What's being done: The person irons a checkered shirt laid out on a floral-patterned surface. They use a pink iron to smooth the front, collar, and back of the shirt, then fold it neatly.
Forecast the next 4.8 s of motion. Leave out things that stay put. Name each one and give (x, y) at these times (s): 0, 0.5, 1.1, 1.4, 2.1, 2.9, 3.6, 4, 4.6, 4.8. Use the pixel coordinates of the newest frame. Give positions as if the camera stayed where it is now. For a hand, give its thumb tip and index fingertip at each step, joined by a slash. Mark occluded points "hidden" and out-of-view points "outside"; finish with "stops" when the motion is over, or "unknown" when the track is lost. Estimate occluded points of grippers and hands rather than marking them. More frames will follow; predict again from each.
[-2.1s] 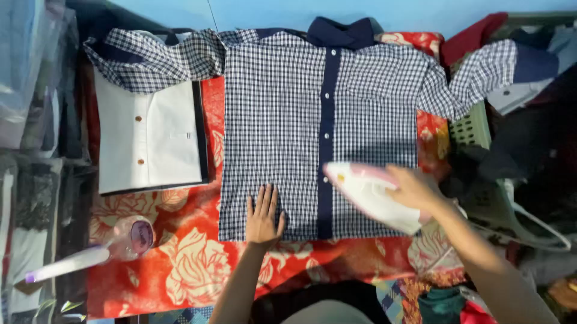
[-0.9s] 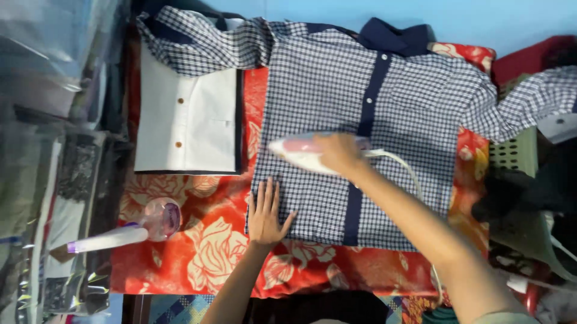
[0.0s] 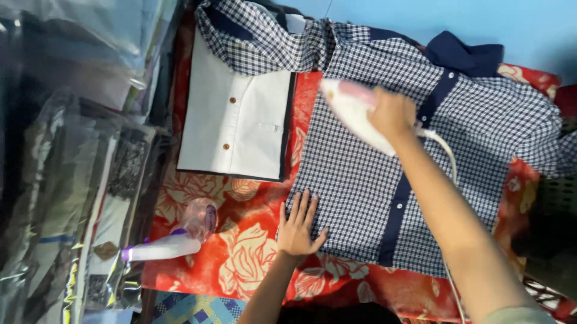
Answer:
pink and white iron: (364, 112) (347, 160) (345, 183) (348, 185) (340, 187) (344, 218) (360, 131) (340, 182) (363, 153) (333, 222)
left hand: (326, 230)/(317, 197) (325, 229)/(313, 199) (309, 247)/(300, 218) (300, 245)/(296, 222) (300, 251)/(281, 223) (304, 261)/(280, 227) (298, 248)/(286, 227) (294, 249)/(282, 227) (291, 246)/(277, 223) (292, 253)/(273, 226)
right hand: (368, 106)/(379, 99) (356, 156)/(358, 149) (354, 181)/(355, 175) (354, 184)/(356, 179) (344, 185)/(350, 178) (353, 215)/(351, 209) (370, 126)/(376, 117) (357, 180)/(350, 170) (375, 153)/(372, 139) (338, 228)/(336, 218)

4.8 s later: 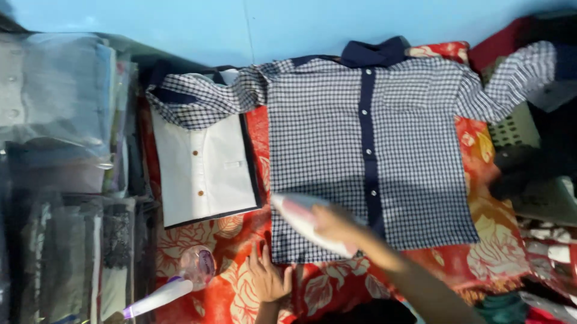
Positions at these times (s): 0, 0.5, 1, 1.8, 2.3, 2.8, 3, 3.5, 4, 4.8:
pink and white iron: (316, 223) (416, 197) (433, 149) (444, 174) (419, 218) (411, 198) (414, 226) (463, 190) (504, 178) (504, 178)
left hand: (292, 266)/(265, 248) (286, 260)/(271, 240) (291, 262)/(277, 242) (293, 260)/(278, 240) (293, 260)/(278, 241) (294, 265)/(279, 245) (293, 264)/(278, 243) (292, 264)/(276, 242) (293, 265)/(278, 244) (282, 259)/(276, 258)
right hand: (322, 227)/(317, 218) (417, 195)/(429, 190) (436, 144)/(446, 141) (450, 175)/(455, 168) (423, 224)/(425, 218) (411, 200)/(417, 192) (417, 230)/(424, 222) (468, 191)/(477, 186) (488, 191)/(492, 185) (512, 256)/(523, 249)

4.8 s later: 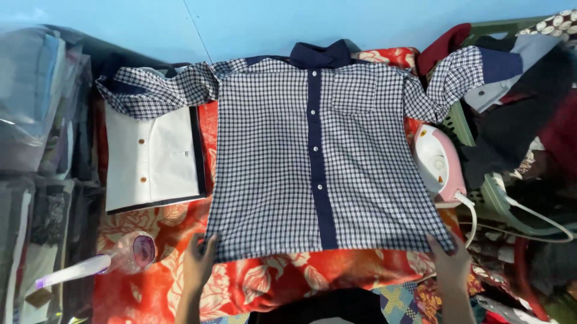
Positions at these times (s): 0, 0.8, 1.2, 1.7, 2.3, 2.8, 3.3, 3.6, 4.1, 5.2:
pink and white iron: (438, 166) (438, 166) (438, 166) (438, 166) (438, 166) (438, 166) (438, 166) (430, 171) (421, 210) (346, 213)
navy and white checkered shirt: (315, 150) (313, 176) (315, 188) (314, 207) (314, 206) (315, 199) stops
left hand: (214, 239)/(210, 239) (215, 259)/(208, 259) (217, 297)/(218, 290) unknown
right hand: (431, 239)/(445, 233) (398, 250)/(410, 248) (414, 285)/(415, 283) (403, 302)/(404, 296) (395, 216)/(390, 209) (353, 93)/(358, 91) (353, 111)/(352, 107) (413, 146)/(440, 132) (439, 224)/(441, 200) (352, 216)/(350, 185)

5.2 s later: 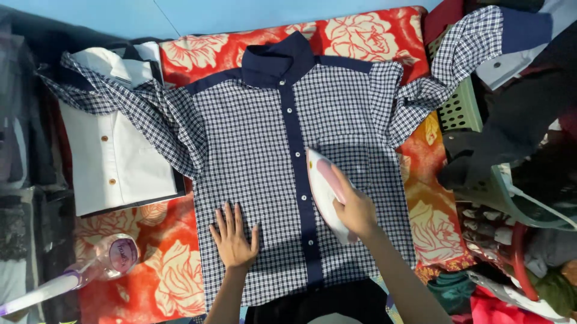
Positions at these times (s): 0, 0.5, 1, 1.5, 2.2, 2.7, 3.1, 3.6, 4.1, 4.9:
pink and white iron: (334, 195) (319, 132) (371, 180) (384, 204) (324, 136) (344, 109) (356, 100) (271, 210) (247, 229) (238, 217)
left hand: (257, 226)/(235, 206) (252, 227)/(233, 207) (250, 225)/(230, 205) (252, 225)/(233, 204) (250, 225)/(231, 204) (251, 224)/(233, 203) (252, 225)/(231, 204) (237, 231)/(224, 214) (213, 205)/(206, 204) (207, 215)/(200, 217)
right hand: (339, 200)/(338, 168) (320, 130)/(323, 98) (375, 183)/(388, 154) (389, 208)/(397, 180) (329, 131)/(327, 100) (346, 103)/(351, 73) (361, 92)/(364, 64) (263, 209)/(270, 181) (235, 235)/(231, 202) (226, 230)/(213, 199)

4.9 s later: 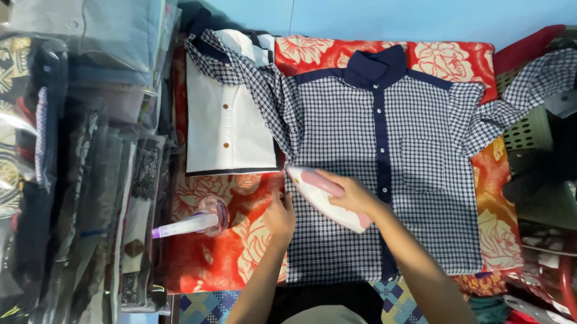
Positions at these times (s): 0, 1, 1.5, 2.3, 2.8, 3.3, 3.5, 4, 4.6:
pink and white iron: (329, 198) (356, 213) (356, 133) (336, 140) (315, 108) (335, 98) (328, 108) (343, 151) (310, 143)
left hand: (291, 195)/(283, 197) (292, 258)/(281, 238) (290, 211)/(275, 186) (285, 212)/(271, 189) (284, 211)/(270, 187) (283, 210)/(269, 186) (281, 210)/(269, 186) (273, 216)/(269, 190) (266, 217)/(267, 190)
right hand: (331, 204)/(320, 175) (358, 212)/(369, 182) (360, 125)/(370, 101) (336, 139)/(341, 107) (312, 100)/(315, 74) (337, 84)/(350, 61) (326, 102)/(331, 74) (345, 139)/(360, 118) (308, 125)/(326, 104)

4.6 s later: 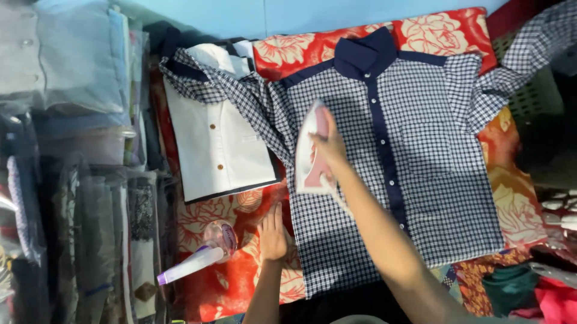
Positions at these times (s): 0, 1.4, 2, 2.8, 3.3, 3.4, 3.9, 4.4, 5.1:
pink and white iron: (315, 150) (328, 194) (350, 244) (318, 107) (347, 127) (351, 153) (368, 229) (431, 218) (505, 210)
right hand: (310, 133)/(324, 108) (326, 191)/(320, 158) (348, 246)/(356, 213) (314, 99)/(314, 68) (348, 114)/(358, 87) (355, 140)/(370, 113) (370, 227)/(387, 200) (439, 218)/(459, 191) (509, 211)/(519, 184)

